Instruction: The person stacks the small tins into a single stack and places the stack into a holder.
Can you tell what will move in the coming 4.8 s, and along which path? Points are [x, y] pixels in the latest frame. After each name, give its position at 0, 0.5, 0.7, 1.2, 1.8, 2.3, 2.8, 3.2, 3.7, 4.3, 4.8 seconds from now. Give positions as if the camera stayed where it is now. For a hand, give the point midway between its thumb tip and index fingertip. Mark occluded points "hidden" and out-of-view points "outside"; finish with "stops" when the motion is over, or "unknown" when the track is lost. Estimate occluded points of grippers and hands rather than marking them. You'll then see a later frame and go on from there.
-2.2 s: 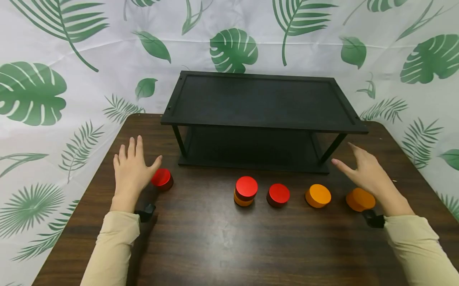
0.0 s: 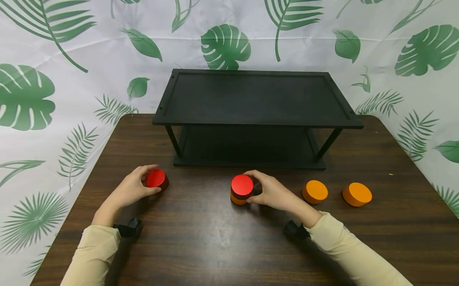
red tin: [157, 180] [160, 179] [164, 178] [182, 171] [212, 172] [229, 176] [236, 178] [239, 180] stops
left hand: [161, 178] [163, 177] [168, 175] [187, 169] [217, 171] [234, 175] [241, 177] [244, 179] [245, 179] [244, 178] [239, 181]

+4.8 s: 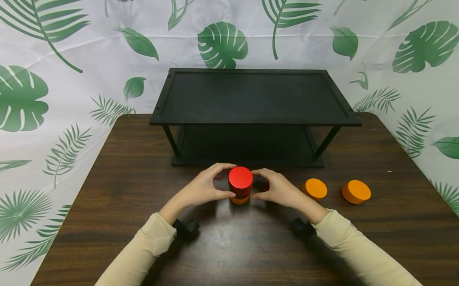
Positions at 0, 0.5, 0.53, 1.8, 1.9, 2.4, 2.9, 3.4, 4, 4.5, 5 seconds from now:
red tin: [267, 188] [267, 188] [267, 188] [276, 188] [276, 186] [278, 167] [272, 156] [256, 161] [244, 169] stops
right hand: [253, 185] [265, 187] [266, 187] [279, 190] [280, 187] [282, 168] [275, 157] [260, 162] [248, 168] stops

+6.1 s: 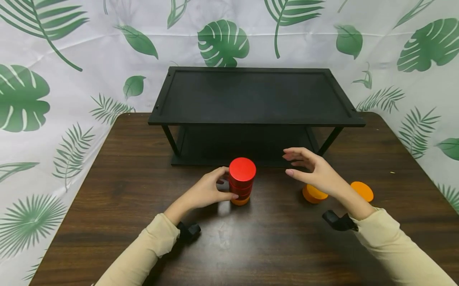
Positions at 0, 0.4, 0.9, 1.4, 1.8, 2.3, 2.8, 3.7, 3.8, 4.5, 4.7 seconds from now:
orange tin: [314, 195] [314, 195] [314, 195] [314, 195] [313, 187] [312, 189] [312, 182] [291, 153] [287, 151] [262, 156] [253, 160]
right hand: [288, 161] [308, 169] [323, 178] [322, 187] [318, 189] [317, 190] [316, 183] [297, 155] [293, 152] [268, 156] [259, 160]

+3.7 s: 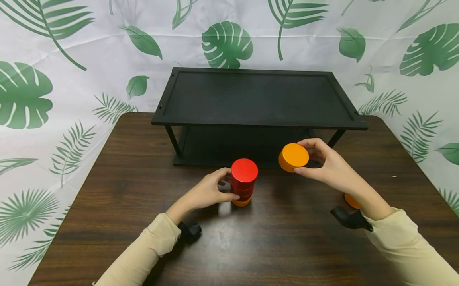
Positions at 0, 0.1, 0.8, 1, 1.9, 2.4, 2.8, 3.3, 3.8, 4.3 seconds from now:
orange tin: [293, 158] [290, 156] [264, 160] [256, 163] [247, 164] stops
right hand: [298, 158] [295, 156] [270, 159] [261, 163] [252, 163] [252, 162] [252, 161] [271, 155] [302, 160] [335, 166]

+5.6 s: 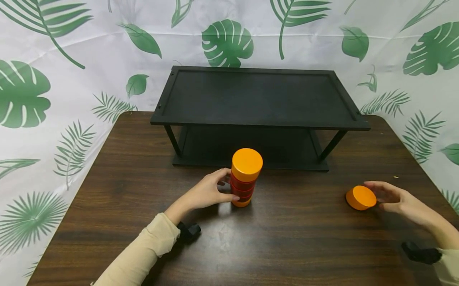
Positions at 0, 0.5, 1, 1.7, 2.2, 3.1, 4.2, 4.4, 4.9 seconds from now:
orange tin: [361, 198] [360, 198] [359, 195] [360, 181] [361, 167] [354, 154] [319, 138] [310, 134] [276, 138]
right hand: [370, 193] [365, 195] [365, 194] [367, 177] [367, 163] [361, 148] [324, 131] [313, 129] [278, 135]

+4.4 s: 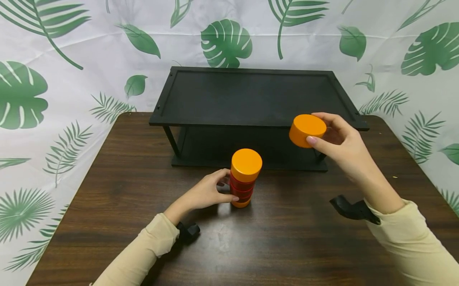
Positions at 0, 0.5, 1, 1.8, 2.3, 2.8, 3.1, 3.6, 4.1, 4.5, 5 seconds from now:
orange tin: [241, 203] [241, 203] [241, 203] [241, 203] [241, 203] [243, 204] [244, 204] [244, 203] [244, 200] [245, 197] [246, 188]
red tin: [242, 197] [242, 197] [242, 197] [242, 197] [242, 197] [242, 197] [241, 197] [242, 197] [242, 194] [243, 189] [246, 178]
red tin: [242, 190] [242, 190] [242, 190] [242, 190] [242, 190] [242, 191] [242, 191] [243, 190] [243, 187] [245, 181] [248, 169]
red tin: [242, 184] [242, 184] [242, 184] [242, 184] [242, 184] [243, 185] [243, 185] [244, 183] [244, 179] [246, 170] [251, 155]
orange tin: [246, 164] [246, 164] [246, 164] [246, 164] [246, 164] [243, 177] [243, 177] [245, 173] [246, 169] [251, 159] [256, 140]
orange tin: [308, 130] [273, 137] [253, 147] [248, 152] [248, 152] [249, 153] [249, 153] [251, 150] [252, 144] [255, 130] [264, 105]
left hand: [240, 187] [240, 187] [240, 187] [240, 186] [241, 191] [243, 193] [243, 193] [243, 192] [243, 190] [243, 186] [246, 176]
right hand: [311, 128] [277, 134] [257, 144] [253, 149] [249, 154] [250, 156] [251, 156] [253, 153] [254, 147] [257, 133] [266, 109]

